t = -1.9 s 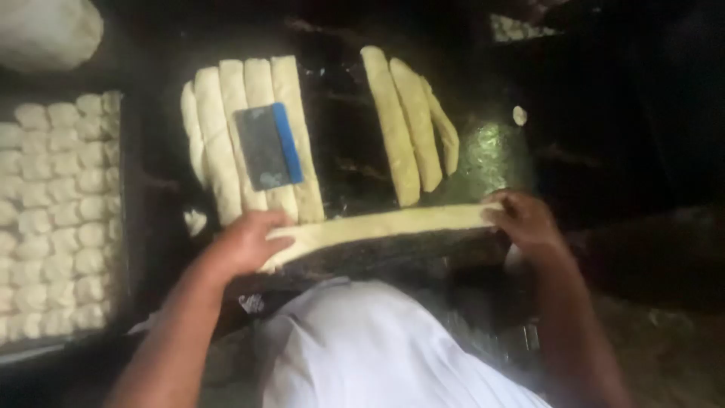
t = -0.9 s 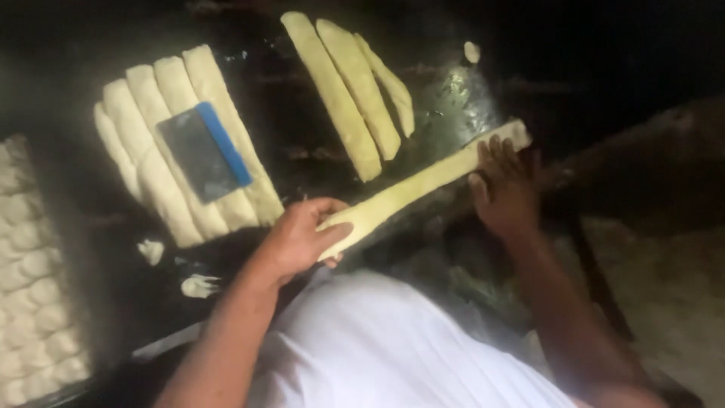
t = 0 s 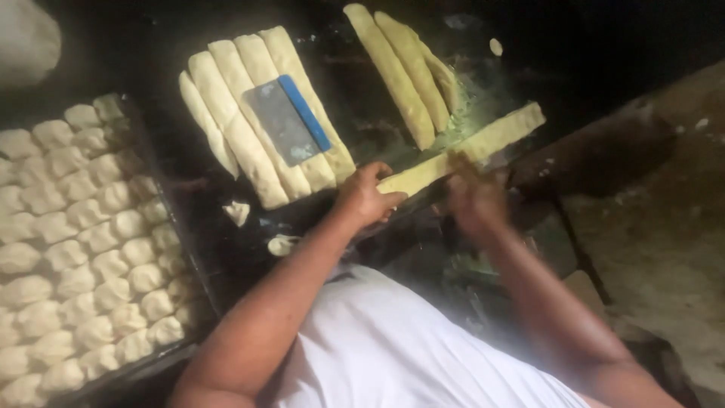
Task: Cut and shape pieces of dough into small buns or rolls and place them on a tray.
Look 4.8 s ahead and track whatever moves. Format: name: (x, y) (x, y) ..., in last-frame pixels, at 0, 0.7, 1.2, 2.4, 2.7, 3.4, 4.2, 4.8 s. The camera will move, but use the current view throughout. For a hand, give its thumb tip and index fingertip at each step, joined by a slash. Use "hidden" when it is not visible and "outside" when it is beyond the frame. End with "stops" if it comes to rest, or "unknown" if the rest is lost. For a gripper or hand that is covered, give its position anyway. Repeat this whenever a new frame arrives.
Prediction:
blue-handled dough scraper: (288, 120) (288, 120) (288, 120) (372, 204) (421, 184) (562, 129) (600, 63) (294, 112)
long dough strip: (459, 155) (459, 163) (450, 175) (441, 160) (441, 160) hidden hidden hidden
small dough piece: hidden hidden hidden hidden (345, 217) (352, 214) (374, 210) (362, 256)
left hand: (404, 196)/(391, 174) (388, 202)/(377, 189) (350, 209)/(349, 207) (324, 228)/(319, 216) (328, 225)/(322, 213) (352, 206)/(348, 196) (367, 209)/(358, 191) (350, 268)/(342, 265)
right hand: (456, 180)/(451, 156) (395, 223)/(392, 194) (376, 239)/(369, 213) (399, 196)/(400, 167) (423, 175)/(429, 158) (544, 118)/(554, 107) (592, 50)/(604, 31) (385, 252)/(353, 224)

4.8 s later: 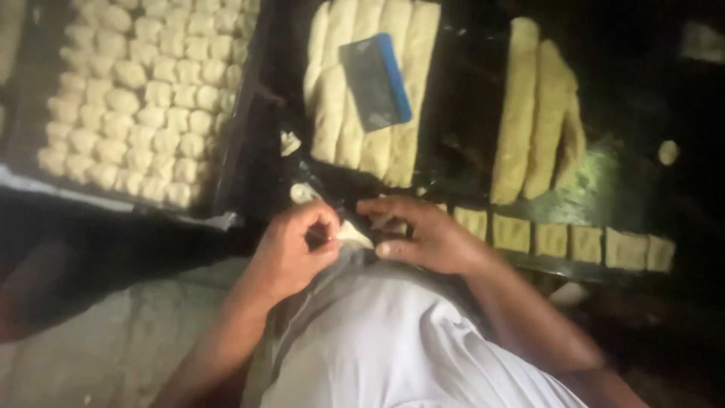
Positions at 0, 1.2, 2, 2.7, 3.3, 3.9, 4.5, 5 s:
small dough piece: (352, 235) (300, 161) (343, 184) (353, 179) (336, 172) (309, 160) (293, 147) (305, 133)
left hand: (337, 241)/(331, 233) (289, 181)/(296, 161) (329, 177)/(333, 169) (332, 194)/(317, 201) (315, 178)/(333, 164) (297, 170)/(274, 122) (174, 171)/(142, 137) (168, 207)/(157, 187)
right hand: (377, 247)/(364, 204) (313, 153)/(324, 134) (351, 159)/(354, 152) (367, 189)/(363, 170) (351, 176)/(335, 167) (312, 172)/(283, 153) (312, 121)/(307, 109) (311, 152)/(312, 134)

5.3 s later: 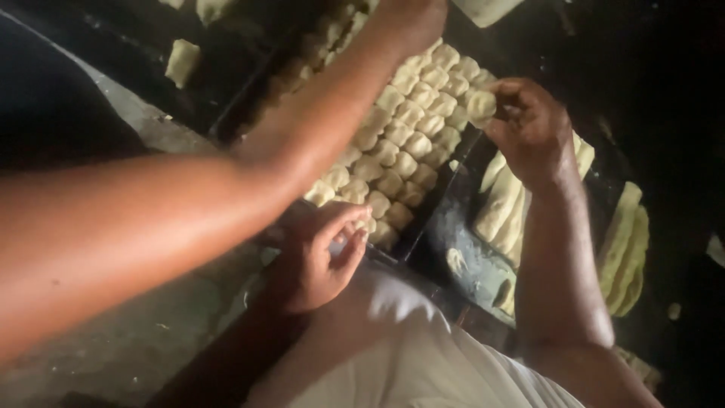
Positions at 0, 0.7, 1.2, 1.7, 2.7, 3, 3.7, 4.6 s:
small dough piece: (481, 105) (394, 107) (374, 104) hidden hidden hidden hidden hidden
left hand: (361, 233)/(367, 211) (375, 229)/(376, 208) (363, 232)/(365, 210) (265, 227)/(260, 213) (364, 118)/(351, 96) (292, 200)/(280, 196) (271, 288)/(266, 288) (262, 297)/(254, 299)
right hand: (479, 117)/(483, 96) (392, 112)/(393, 93) (386, 104)/(378, 101) outside outside (434, 77)/(437, 31) (319, 114)/(305, 57) (377, 172)/(377, 178)

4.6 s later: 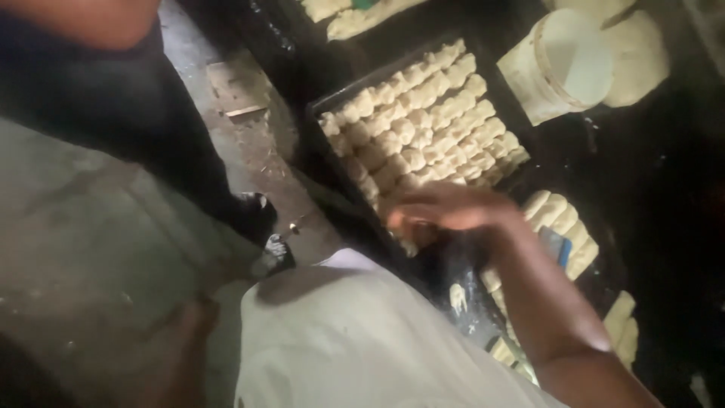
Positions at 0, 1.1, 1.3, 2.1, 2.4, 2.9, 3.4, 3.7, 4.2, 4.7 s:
left hand: (214, 298)/(203, 298) (226, 262)/(222, 266) (223, 263)/(219, 267) (208, 272)/(203, 276) (210, 254)/(206, 258) (189, 269)/(186, 279) (197, 254)/(193, 259) (196, 250)/(192, 253) outside (359, 13)/(349, 18)
right hand: (400, 209)/(394, 215) (470, 145)/(515, 131) (481, 154)/(509, 145) (467, 171)/(476, 154) (433, 123)/(450, 111) (434, 59)/(446, 37) (349, 114)/(368, 86) (328, 116)/(321, 114) (382, 212)/(386, 232) (460, 130)/(474, 167)

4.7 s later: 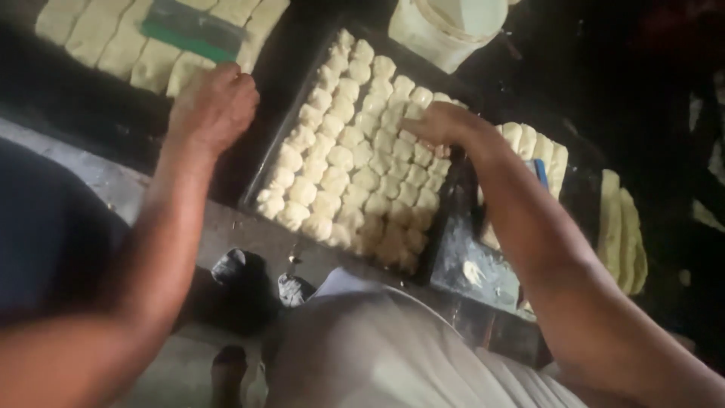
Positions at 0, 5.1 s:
right hand: (403, 125)/(436, 146) (640, 242)/(641, 230)

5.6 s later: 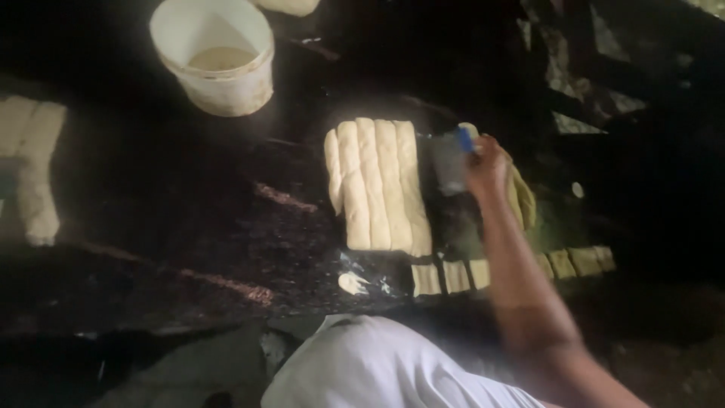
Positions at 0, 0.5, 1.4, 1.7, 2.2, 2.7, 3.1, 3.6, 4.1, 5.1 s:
blue-handled dough scraper: (453, 161) (501, 218) stops
small dough piece: (426, 280) (426, 280) (426, 280) (426, 280) (426, 280) (426, 280) (482, 383) outside outside outside
right hand: (461, 160)/(467, 142) (356, 157)/(365, 119) (416, 282)/(412, 275) (414, 230)/(416, 222) (641, 292)/(672, 287) (707, 389)/(721, 381) (590, 360)/(589, 344) outside/(368, 400) (368, 303)/(362, 298) outside/(372, 397)

